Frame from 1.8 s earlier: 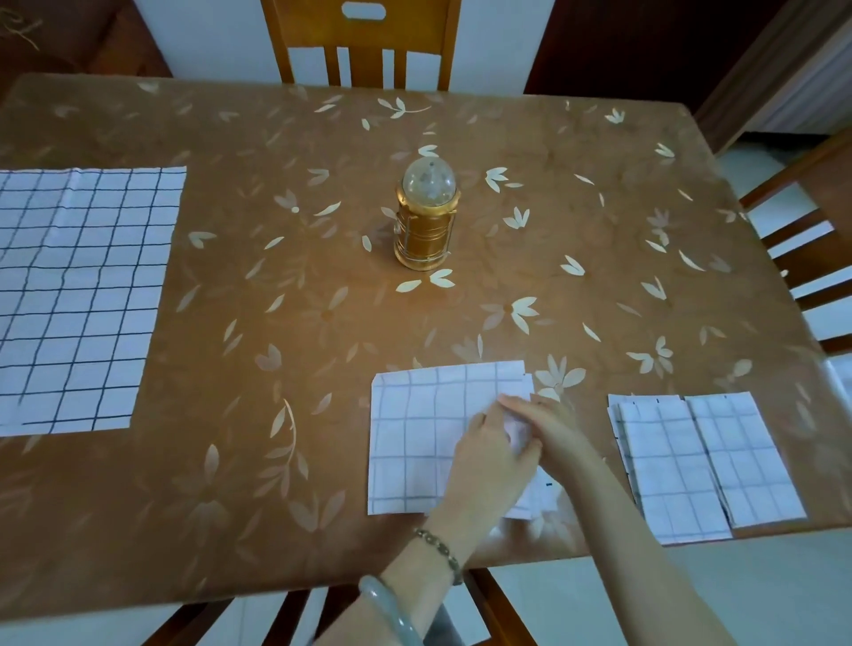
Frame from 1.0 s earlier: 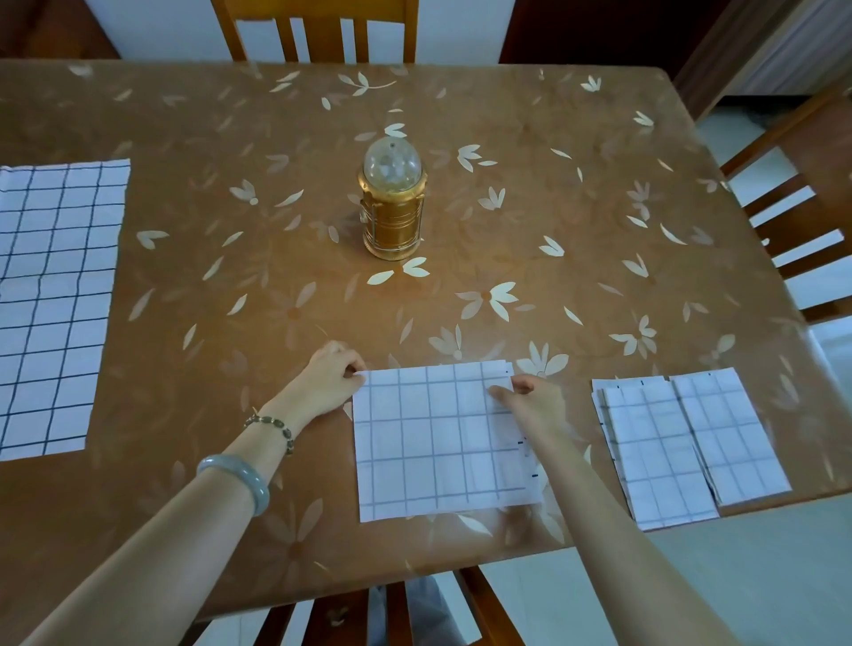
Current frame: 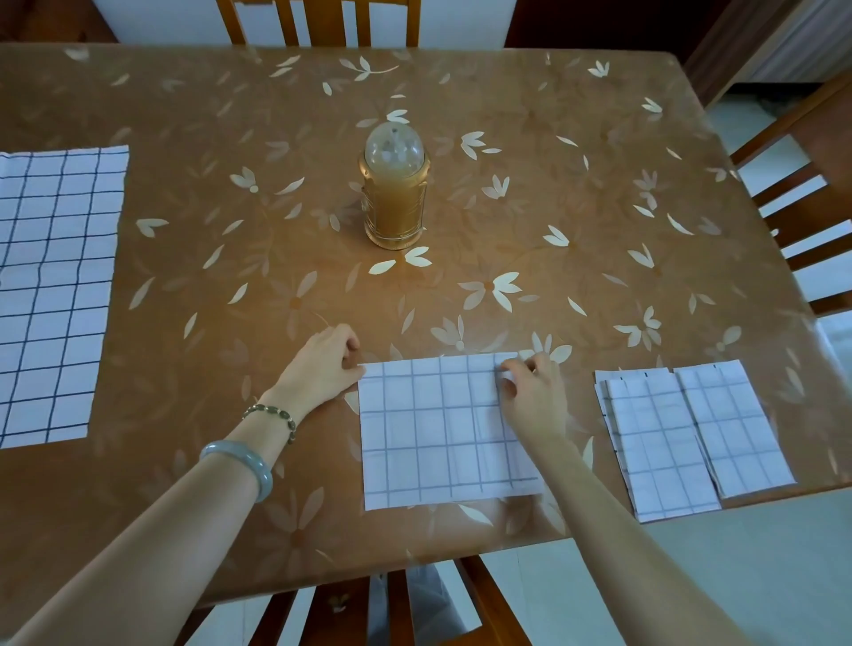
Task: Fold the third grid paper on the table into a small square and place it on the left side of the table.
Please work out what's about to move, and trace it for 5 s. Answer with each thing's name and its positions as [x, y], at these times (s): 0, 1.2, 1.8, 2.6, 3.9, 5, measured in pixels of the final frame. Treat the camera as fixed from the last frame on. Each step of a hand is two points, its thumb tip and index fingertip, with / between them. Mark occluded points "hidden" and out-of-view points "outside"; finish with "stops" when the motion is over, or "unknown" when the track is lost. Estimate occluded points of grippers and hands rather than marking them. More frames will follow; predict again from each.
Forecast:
white grid paper: [447, 429] [449, 427] [447, 428] [447, 428] [361, 438] [345, 444]
left hand: [361, 364]/[357, 350] [439, 406]/[422, 369] [417, 421]/[381, 376] [396, 443]/[363, 401] [298, 426]/[293, 418] unknown
right hand: [513, 387]/[507, 377] [492, 383]/[498, 354] [493, 384]/[498, 352] [432, 429]/[430, 392] [367, 447]/[362, 406] [332, 494]/[328, 392]

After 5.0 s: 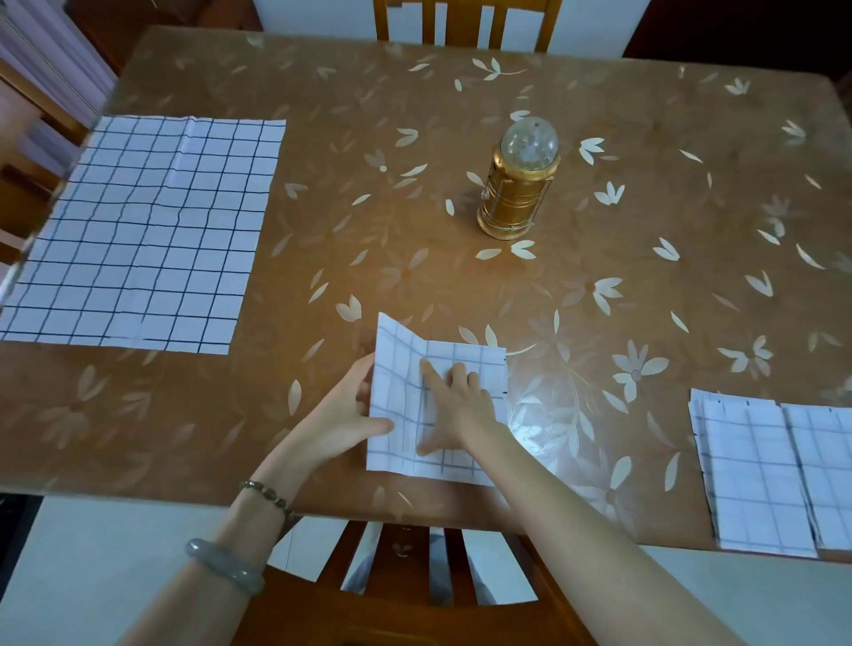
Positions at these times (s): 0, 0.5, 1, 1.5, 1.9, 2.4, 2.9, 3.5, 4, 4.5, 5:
white grid paper: [434, 406] [464, 403] [470, 414] [471, 414] [470, 414] [470, 414] [470, 414] [470, 414] [470, 414] [471, 413] [479, 415]
right hand: [417, 449]/[425, 357] [475, 378]/[466, 381] [500, 388]/[505, 402] [505, 387]/[510, 399] [510, 388]/[523, 393] [496, 391]/[509, 362] [486, 399]/[488, 374] [484, 401]/[486, 374] [485, 471]/[486, 431] [501, 457]/[500, 433] [518, 425]/[515, 419]

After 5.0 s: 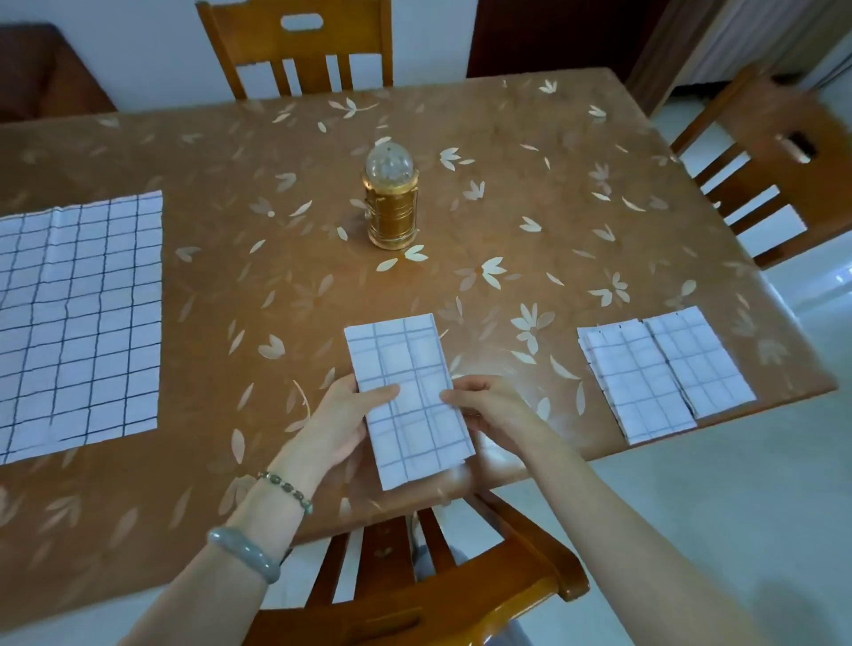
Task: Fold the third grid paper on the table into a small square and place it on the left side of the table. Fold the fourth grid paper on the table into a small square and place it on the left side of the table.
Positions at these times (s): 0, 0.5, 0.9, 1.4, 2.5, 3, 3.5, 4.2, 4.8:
white grid paper: [407, 400] [531, 390] [681, 400] [788, 392] [735, 351] [773, 342] [766, 341] stops
left hand: [399, 388]/[402, 371] [508, 391]/[514, 389] [655, 400]/[665, 405] [789, 399]/[786, 407] [741, 352]/[739, 344] [791, 309]/[778, 286] outside unknown
right hand: [442, 398]/[441, 394] [574, 401]/[576, 397] [731, 415]/[740, 411] [845, 402]/[838, 399] [795, 347]/[792, 335] [813, 302]/[803, 282] outside outside outside

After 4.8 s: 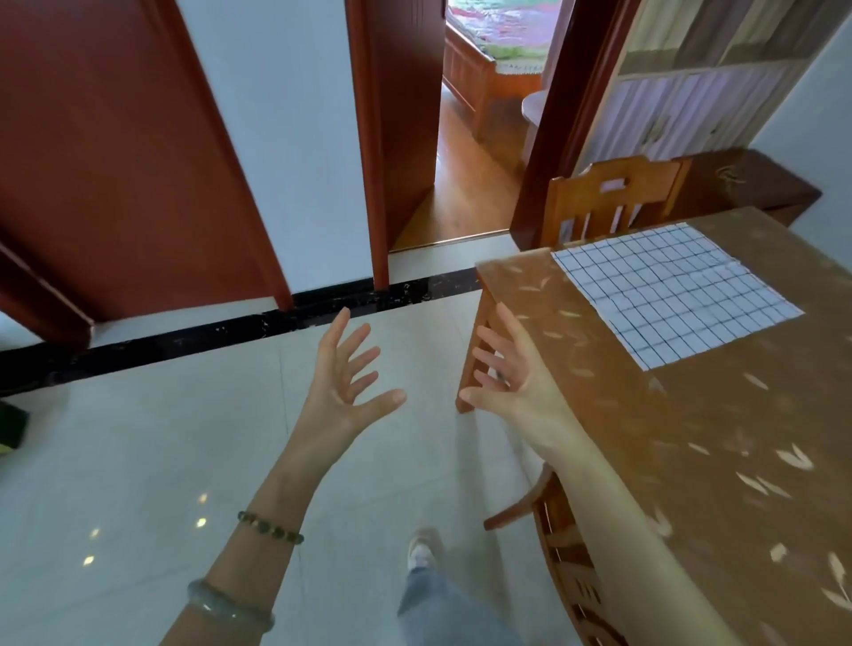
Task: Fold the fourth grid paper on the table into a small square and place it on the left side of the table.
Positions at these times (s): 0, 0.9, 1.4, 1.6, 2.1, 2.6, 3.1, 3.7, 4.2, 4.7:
white grid paper: [674, 289] [674, 289] [674, 289] [674, 289] [674, 289] [674, 289] [674, 289] [674, 289] [651, 300] [649, 302]
left hand: [413, 388]/[353, 304] [374, 140]/[369, 104] [449, 98]/[457, 68] [480, 86]/[492, 58] [564, 99]/[595, 79] [627, 92]/[678, 94] [670, 141]/[726, 149] [716, 193]/[767, 218] [779, 299]/[800, 303] [778, 305]/[779, 303]
right hand: [458, 388]/[492, 306] [402, 156]/[436, 125] [469, 122]/[509, 106] [498, 109]/[539, 97] [571, 119]/[617, 102] [615, 124]/[661, 127] [650, 164]/[687, 171] [681, 208]/[711, 224] [650, 334]/[645, 351] [651, 354]/[642, 355]

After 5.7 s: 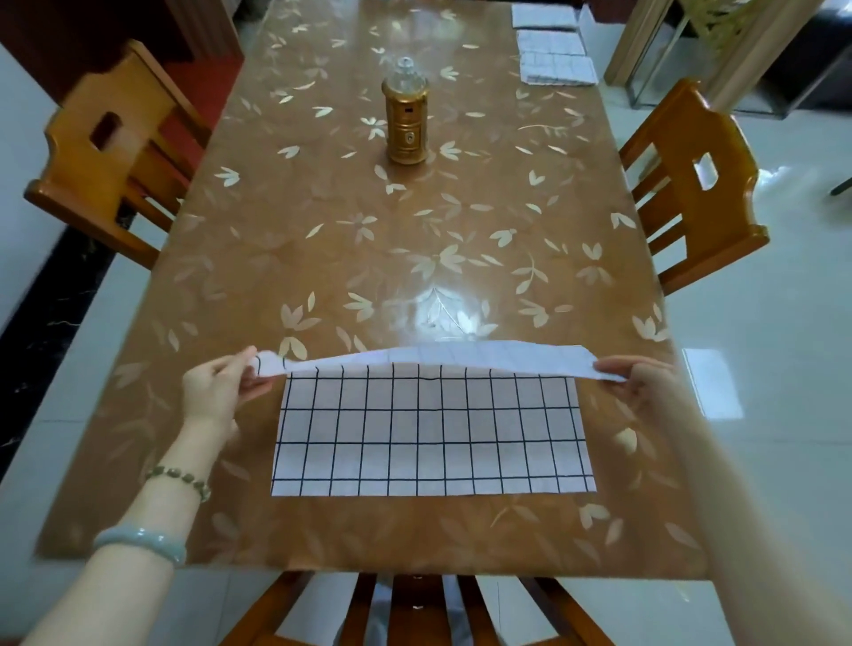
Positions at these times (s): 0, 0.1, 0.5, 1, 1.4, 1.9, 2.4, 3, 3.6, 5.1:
white grid paper: [431, 406] [433, 416] [431, 429] [430, 436] [428, 434] [431, 433] [426, 434] [426, 434] [432, 432] [480, 427]
left hand: [251, 349]/[258, 363] [257, 373]/[264, 390] [281, 446]/[264, 428] [283, 420]/[262, 408] [373, 402]/[357, 366] [375, 408]/[350, 369] [403, 417]/[390, 376] [302, 404]/[269, 383] [325, 425]/[307, 425] [495, 396]/[492, 374]
right hand: [623, 382]/[598, 367] [616, 398]/[599, 390] [595, 446]/[586, 429] [596, 426]/[595, 412] [569, 364]/[581, 381] [564, 364]/[566, 379] [404, 411]/[404, 386] [553, 399]/[570, 370] [439, 443]/[436, 386] [490, 411]/[484, 400]

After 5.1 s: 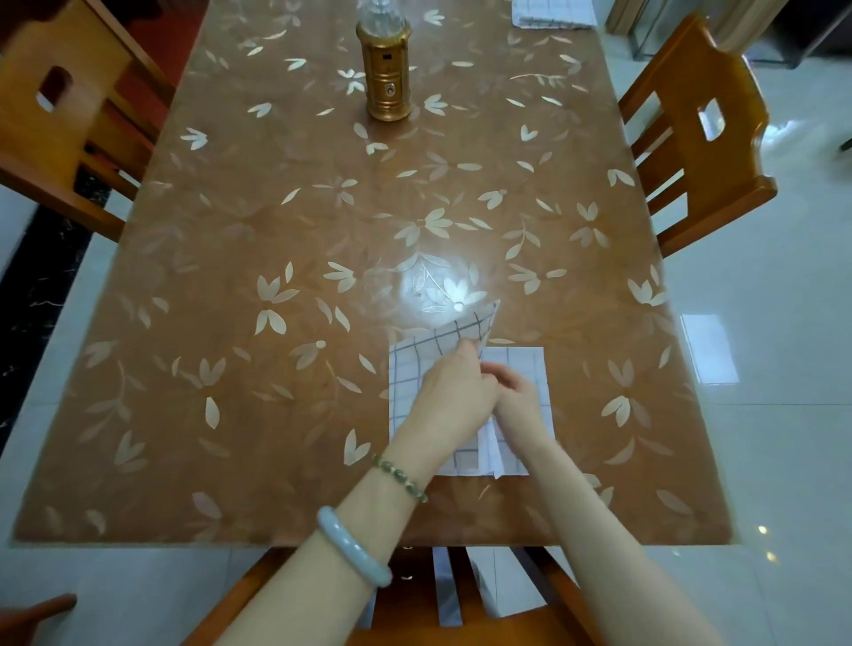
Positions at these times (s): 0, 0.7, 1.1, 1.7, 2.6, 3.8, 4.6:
left hand: [480, 367]/[477, 344] [446, 380]/[425, 354] [444, 395]/[413, 361] [444, 398]/[416, 363] [460, 378]/[427, 337] [421, 420]/[394, 379] [437, 435]/[425, 389]
right hand: [477, 382]/[471, 371] [537, 388]/[537, 401] [541, 393]/[543, 407] [454, 375]/[452, 350] [524, 373]/[537, 342] [476, 410]/[467, 391] [472, 441]/[467, 356]

